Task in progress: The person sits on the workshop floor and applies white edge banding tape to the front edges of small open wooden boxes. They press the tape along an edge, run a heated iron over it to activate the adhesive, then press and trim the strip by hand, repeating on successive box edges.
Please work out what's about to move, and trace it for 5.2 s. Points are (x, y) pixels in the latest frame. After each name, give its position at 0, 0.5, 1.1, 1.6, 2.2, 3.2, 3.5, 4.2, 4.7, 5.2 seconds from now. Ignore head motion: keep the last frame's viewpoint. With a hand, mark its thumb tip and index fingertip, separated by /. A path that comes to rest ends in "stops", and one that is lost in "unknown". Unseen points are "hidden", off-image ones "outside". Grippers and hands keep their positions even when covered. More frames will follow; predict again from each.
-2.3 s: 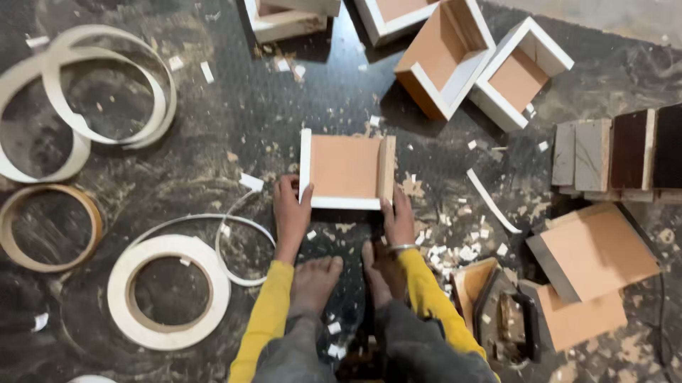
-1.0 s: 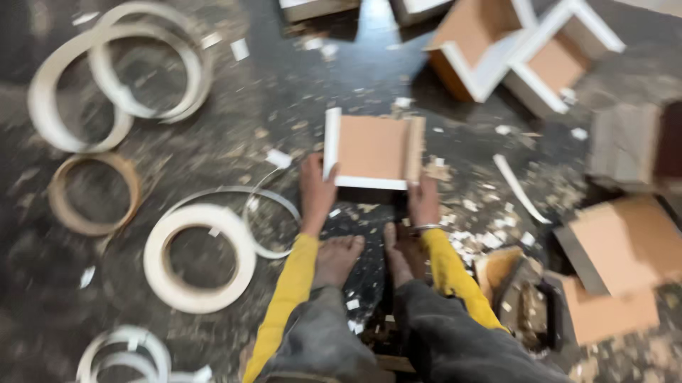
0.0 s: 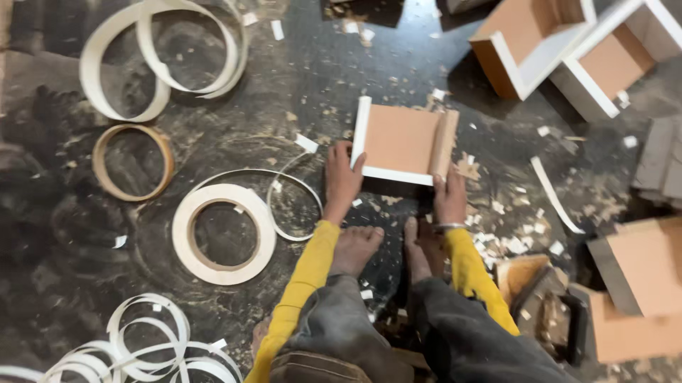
left hand: (366, 150)/(353, 141) (368, 151)/(352, 139) (364, 152)/(349, 141) (367, 151)/(353, 141) (362, 144)/(346, 133) (363, 150)/(350, 140) (362, 151)/(349, 141) (378, 159)/(373, 148) (379, 157)/(374, 148) (361, 155)/(346, 135)

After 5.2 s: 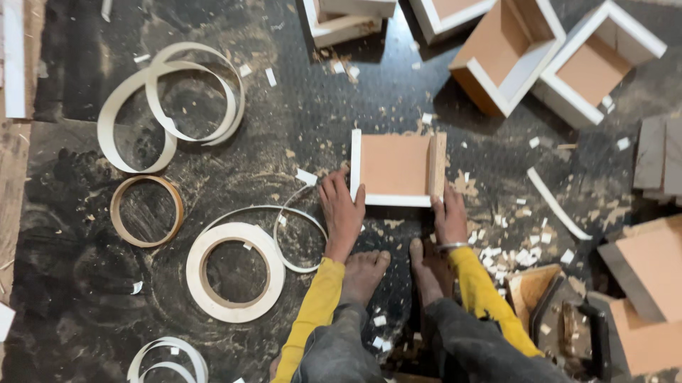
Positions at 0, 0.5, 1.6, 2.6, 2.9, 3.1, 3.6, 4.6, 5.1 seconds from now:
right hand: (434, 194)/(446, 174) (433, 195)/(444, 174) (431, 189)/(444, 172) (424, 189)/(434, 173) (427, 192)/(435, 179) (421, 183)/(430, 167) (419, 184)/(429, 181) (422, 184)/(434, 172) (430, 186)/(440, 175)

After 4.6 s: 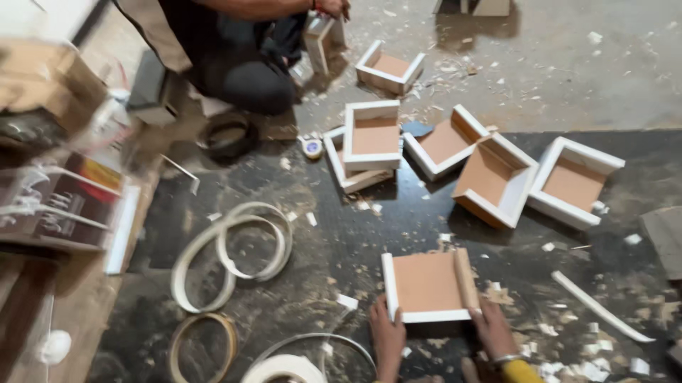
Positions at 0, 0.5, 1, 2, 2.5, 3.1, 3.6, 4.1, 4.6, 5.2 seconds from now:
small open wooden box with white edges: (428, 285) (435, 287) (435, 285) (436, 287) (436, 281) (433, 287) (434, 286) (434, 289) (449, 273) (449, 273)
white edge banding tape trailing from a roll: (339, 338) (339, 338) (339, 338) (339, 338) (339, 338) (339, 338) (339, 338) (339, 338) (337, 342) (382, 334)
left hand: (400, 307)/(387, 294) (405, 308)/(391, 294) (403, 309)/(391, 295) (403, 311)/(391, 297) (406, 306)/(391, 291) (402, 312)/(388, 297) (404, 306)/(391, 305) (398, 322)/(391, 310) (360, 315)/(344, 299) (440, 311)/(440, 292)
right hand: (468, 301)/(476, 288) (476, 303)/(483, 290) (476, 307)/(481, 289) (477, 308)/(482, 288) (477, 304)/(481, 282) (476, 311)/(481, 290) (478, 313)/(481, 290) (486, 327)/(488, 302) (494, 342)/(491, 318) (458, 334)/(455, 318)

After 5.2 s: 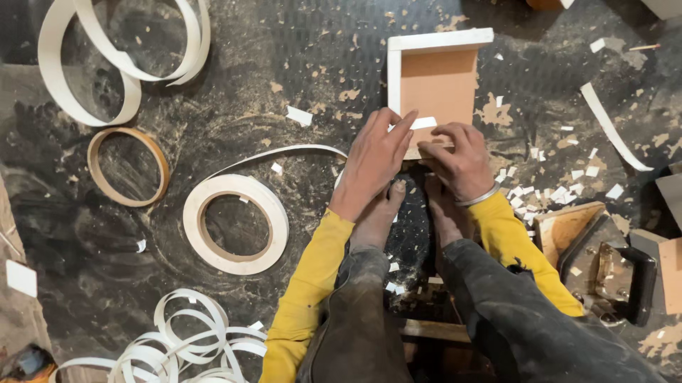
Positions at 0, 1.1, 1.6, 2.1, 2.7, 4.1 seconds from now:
small open wooden box with white edges: (437, 90) (426, 89) (424, 90) (417, 96) (422, 94) (424, 98)
white edge banding tape trailing from a roll: (339, 152) (342, 148) (342, 150) (350, 170) (347, 162) (349, 156)
left hand: (410, 134)/(414, 111) (421, 156)/(433, 144) (422, 158)/(425, 145) (432, 162)/(440, 146) (427, 169)/(435, 152) (411, 161)/(419, 152)
right hand: (426, 158)/(426, 141) (445, 162)/(453, 145) (447, 162)/(450, 148) (466, 152)/(467, 140) (462, 159)/(467, 154) (461, 161)/(461, 149)

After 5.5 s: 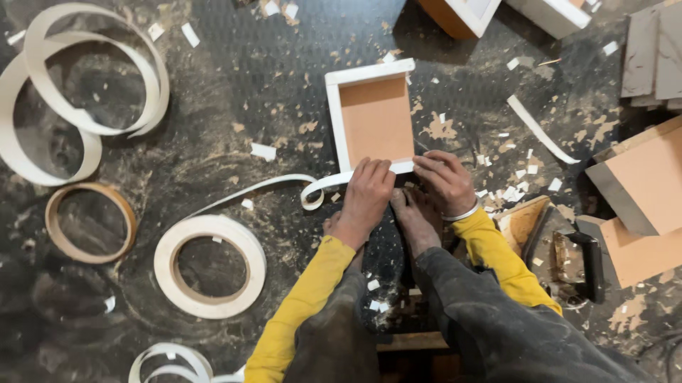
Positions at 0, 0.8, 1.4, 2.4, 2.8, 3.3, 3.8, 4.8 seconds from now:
small open wooden box with white edges: (372, 118) (372, 119) (373, 121) (365, 92) stops
white edge banding tape trailing from a roll: (319, 185) (318, 186) (319, 185) (311, 160) (306, 164) (303, 163) (302, 164) (297, 162)
metal iron with black handle: (565, 259) (565, 259) (559, 255) (444, 163) (426, 162) (456, 164) (482, 165) (400, 156)
left hand: (385, 184)/(388, 172) (389, 184)/(392, 174) (384, 186)/(391, 173) (379, 146)/(383, 141) (373, 149)/(368, 144) (361, 149)/(358, 147) (361, 151)/(359, 146) (346, 154)/(347, 146)
right hand: (423, 180)/(419, 166) (422, 174)/(425, 155) (539, 235)/(558, 231) (441, 147)/(457, 138) (424, 151)/(445, 139) (450, 153)/(466, 141) (483, 152)/(502, 137) (398, 150)/(419, 134)

